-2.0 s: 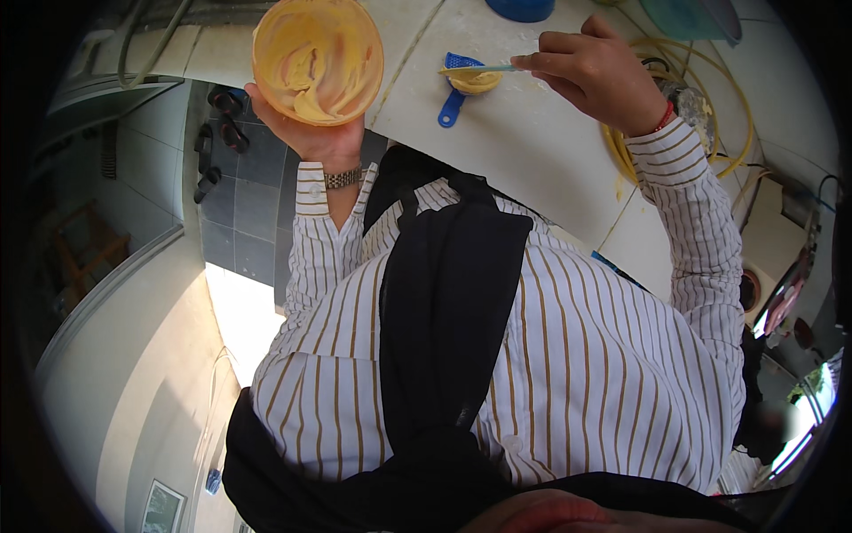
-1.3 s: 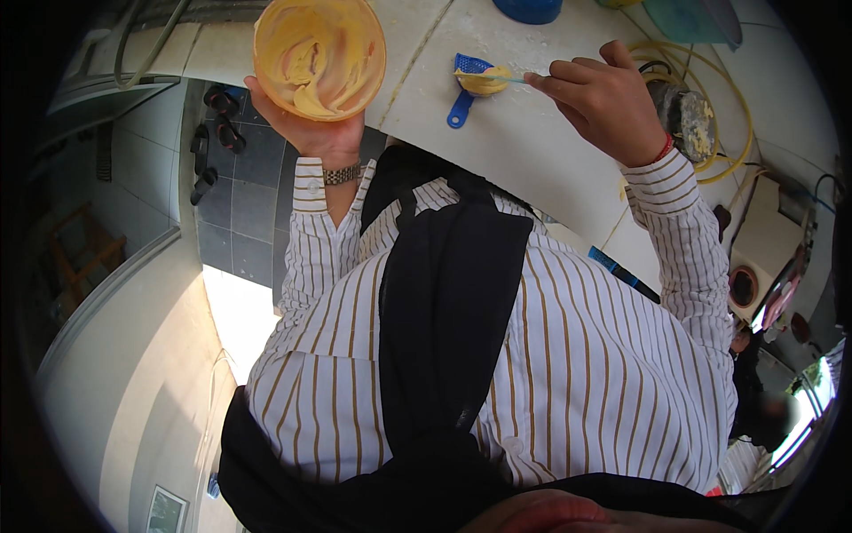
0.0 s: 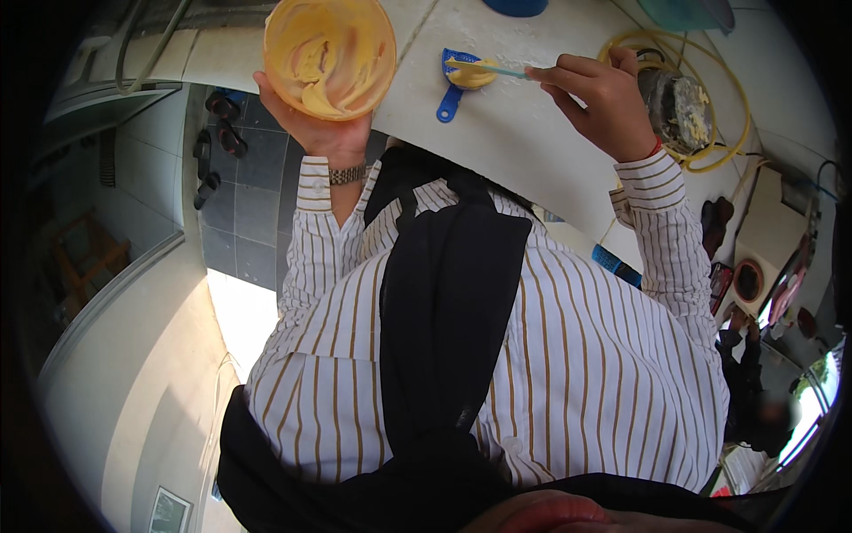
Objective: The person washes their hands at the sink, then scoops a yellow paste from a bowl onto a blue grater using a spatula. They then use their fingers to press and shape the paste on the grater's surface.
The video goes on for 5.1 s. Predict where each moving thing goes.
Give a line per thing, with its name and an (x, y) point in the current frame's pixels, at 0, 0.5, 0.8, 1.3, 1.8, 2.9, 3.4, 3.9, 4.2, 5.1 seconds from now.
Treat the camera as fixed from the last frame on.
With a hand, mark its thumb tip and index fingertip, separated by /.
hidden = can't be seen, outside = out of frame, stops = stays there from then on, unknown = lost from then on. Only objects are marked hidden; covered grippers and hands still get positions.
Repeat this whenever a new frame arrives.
orange mixing bowl: (330, 56) (347, 44) (415, 38) (430, 39) (389, 5) (335, 35) (332, 40) (336, 41) (340, 42) (348, 32)
light blue spatula: (519, 75) (554, 66) (534, 38) (584, 41) (512, 100) (560, 65) (541, 55) (552, 56) (552, 64) (562, 65)
left hand: (260, 76)/(297, 32) (272, 58)/(322, 16) (327, 31)/outside (347, 18)/outside (442, 80)/(307, 9) (259, 67)/(292, 18) (261, 70)/(292, 24) (261, 71)/(297, 23) (264, 70)/(301, 21) (271, 56)/(312, 6)
right hand: (553, 87)/(539, 75) (596, 84)/(584, 71) (591, 79)/(571, 55) (645, 96)/(627, 65) (559, 153)/(554, 124) (603, 84)/(585, 67) (587, 65)/(564, 53) (594, 67)/(578, 56) (594, 74)/(579, 63) (601, 80)/(591, 72)

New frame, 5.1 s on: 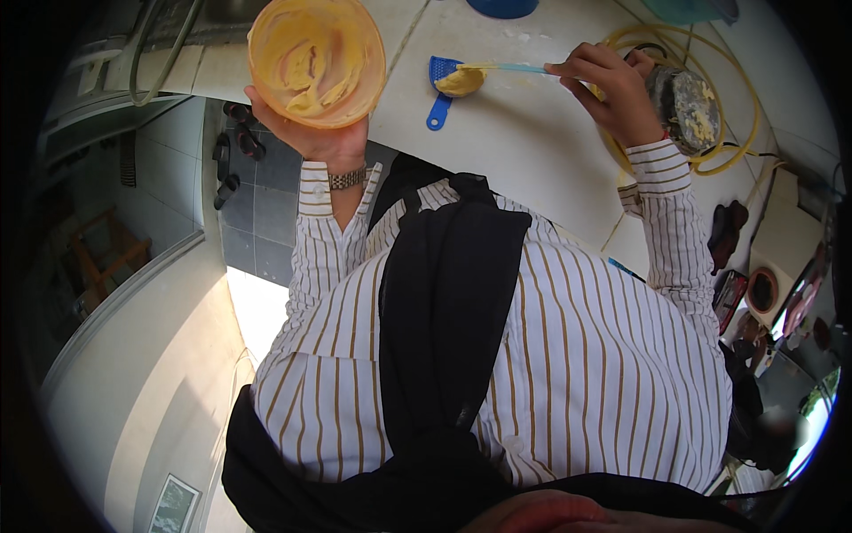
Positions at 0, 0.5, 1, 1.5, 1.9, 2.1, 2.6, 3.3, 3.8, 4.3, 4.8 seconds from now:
orange mixing bowl: (317, 61) (322, 57) (376, 56) (392, 61) (400, 68) (406, 60) (364, 57) (308, 74) (550, 116) (604, 116) (579, 110)
light blue spatula: (530, 69) (538, 79) (489, 45) (536, 39) (506, 57) (503, 92) (508, 88) (524, 84) (599, 142) (618, 154) (575, 148)
left hand: (251, 90)/(285, 40) (257, 83)/(291, 35) (297, 65)/(347, 22) (304, 67)/(365, 26) (331, 79)/(365, 37) (328, 71)/(386, 20) (293, 80)/(330, 31) (241, 115)/(270, 65) (496, 60)/(553, 77) (594, 89)/(572, 86) (608, 130)/(568, 95)
right hand: (571, 81)/(559, 73) (576, 89)/(563, 78) (551, 80)/(530, 59) (602, 91)/(574, 58) (560, 108)/(545, 90) (550, 128)/(541, 110) (559, 120)/(543, 102) (576, 108)/(550, 93) (631, 162)/(636, 148) (653, 164)/(658, 158) (617, 176)/(619, 166)

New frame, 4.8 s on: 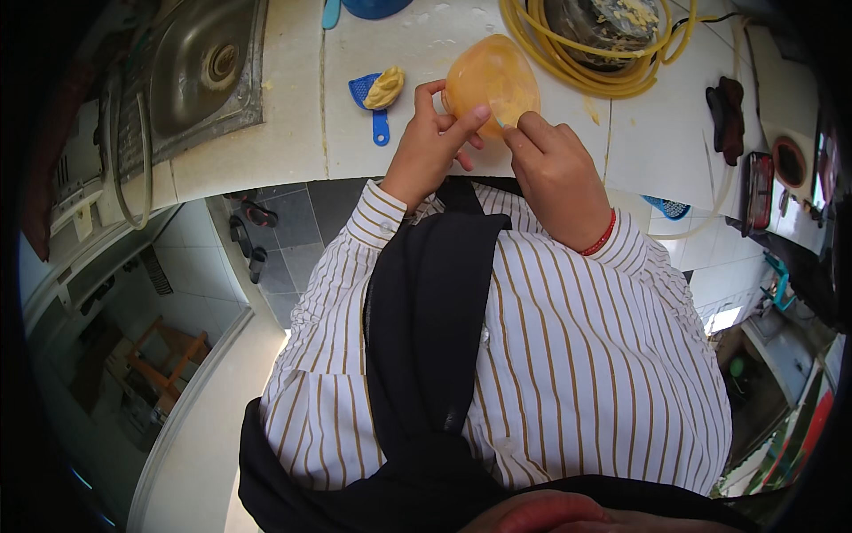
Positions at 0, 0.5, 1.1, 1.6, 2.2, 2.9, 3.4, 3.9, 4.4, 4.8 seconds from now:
orange mixing bowl: (493, 84) (487, 76) (476, 74) stops
light blue spatula: (507, 125) (537, 83) (519, 91) stops
blue perforated tray with handle (grater): (375, 97) (375, 97) (375, 97) (375, 102) (378, 140) (270, 105) (227, 116) (253, 88) (259, 91) (258, 108)
left hand: (490, 110)/(448, 89) (466, 124)/(466, 108) (299, 146)/(303, 157) (247, 166)/(251, 157) (286, 161)/(286, 134) (166, 182)/(175, 163) (119, 194)/(128, 168) (129, 161)/(143, 139) (129, 168)/(144, 144) (129, 197)/(142, 177)
right hand: (521, 157)/(515, 146) (562, 107)/(564, 96) (360, 192)/(364, 171) (312, 153)/(323, 148) (315, 179)/(320, 179) (173, 198)/(182, 179) (51, 233)/(73, 166) (71, 217)/(85, 127) unknown

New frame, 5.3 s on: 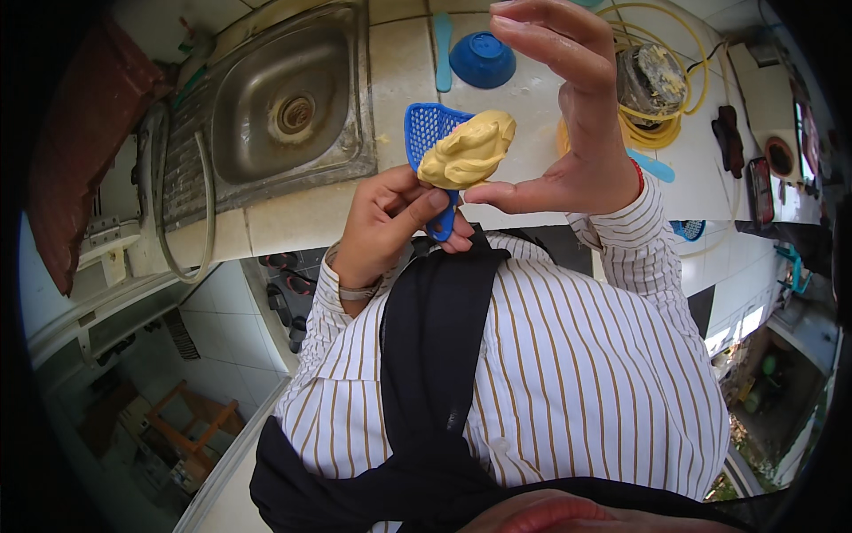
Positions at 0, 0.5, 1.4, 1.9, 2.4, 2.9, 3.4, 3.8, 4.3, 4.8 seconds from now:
blue perforated tray with handle (grater): (453, 152) (453, 163) (444, 168) (446, 160) (452, 156) (421, 156) (393, 166) (388, 173) stops
left hand: (439, 194)/(458, 180) (441, 207)/(459, 194) (422, 208)/(440, 195) (421, 200)/(440, 185) (426, 195)/(442, 188) (411, 188)/(419, 189) (391, 199)/(399, 199) (381, 209)/(392, 208) (391, 208)/(401, 203) (387, 212)/(402, 210)
right hand: (472, 189)/(511, 12) (615, 189)/(529, 44) (642, 230)/(446, 65) (633, 247)/(453, 70) (645, 257)/(475, 39) (489, 293)/(393, 139) (409, 296)/(355, 181) (431, 305)/(391, 207) (411, 283)/(374, 197) (425, 274)/(402, 190)

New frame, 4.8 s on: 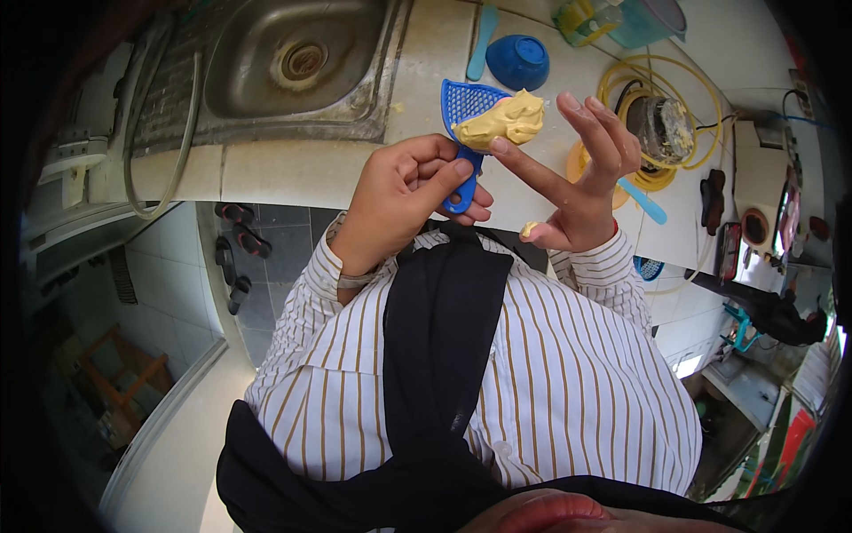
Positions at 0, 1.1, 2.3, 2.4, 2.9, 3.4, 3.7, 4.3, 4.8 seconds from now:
blue perforated tray with handle (grater): (483, 125) (514, 121) (529, 115) (530, 114) (551, 125) (556, 126) (549, 125) (553, 113) (553, 115)
left hand: (468, 162)/(476, 166) (497, 160)/(500, 168) (514, 151)/(520, 155) (513, 154)/(519, 157) (536, 165)/(538, 163) (543, 168)/(545, 162) (537, 171)/(542, 159) (541, 161)/(546, 151) (542, 160)/(546, 147)
right hand: (515, 243)/(504, 142) (547, 232)/(520, 135) (555, 248)/(539, 142) (550, 245)/(539, 141) (636, 214)/(624, 112) (669, 222)/(651, 101) (667, 248)/(644, 112) (686, 238)/(641, 94) (669, 276)/(646, 117)

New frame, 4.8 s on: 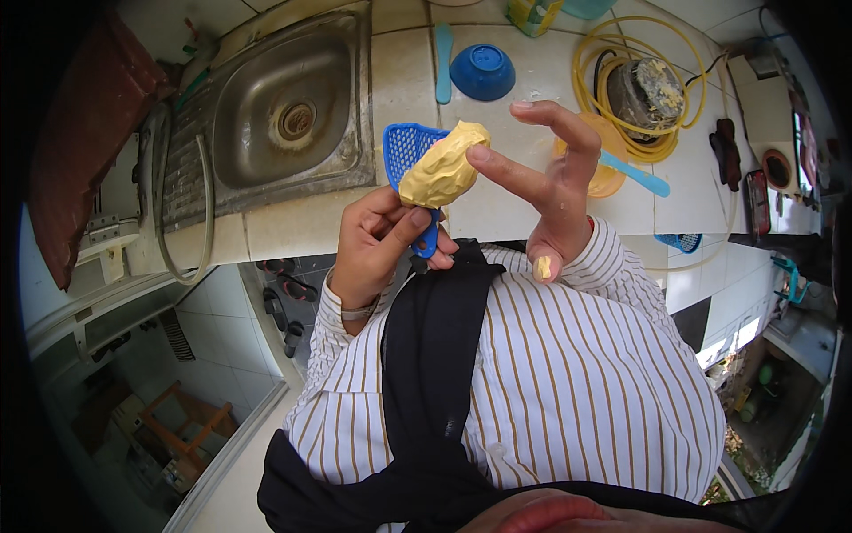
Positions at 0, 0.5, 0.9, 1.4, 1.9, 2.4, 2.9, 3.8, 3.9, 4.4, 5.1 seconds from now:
blue perforated tray with handle (grater): (430, 167) (444, 183) (444, 189) (422, 170) (410, 148) (397, 143) (385, 147) (387, 160) (385, 163) (388, 169) (393, 179)
left hand: (422, 214)/(439, 194) (429, 223)/(442, 204) (426, 224)/(442, 209) (413, 211)/(428, 192) (413, 188)/(426, 182) (405, 183)/(415, 178) (391, 195)/(413, 186) (392, 203)/(410, 194) (389, 203)/(408, 197) (388, 208)/(406, 195) (391, 218)/(401, 209)
right hand: (546, 297)/(480, 147) (674, 155)/(507, 58) (664, 168)/(490, 68) (662, 187)/(527, 72) (656, 156)/(517, 76) (665, 133)/(545, 65) (457, 281)/(457, 125) (457, 277)/(403, 113) (451, 288)/(397, 125) (419, 222)/(401, 111) (458, 159)/(406, 82)

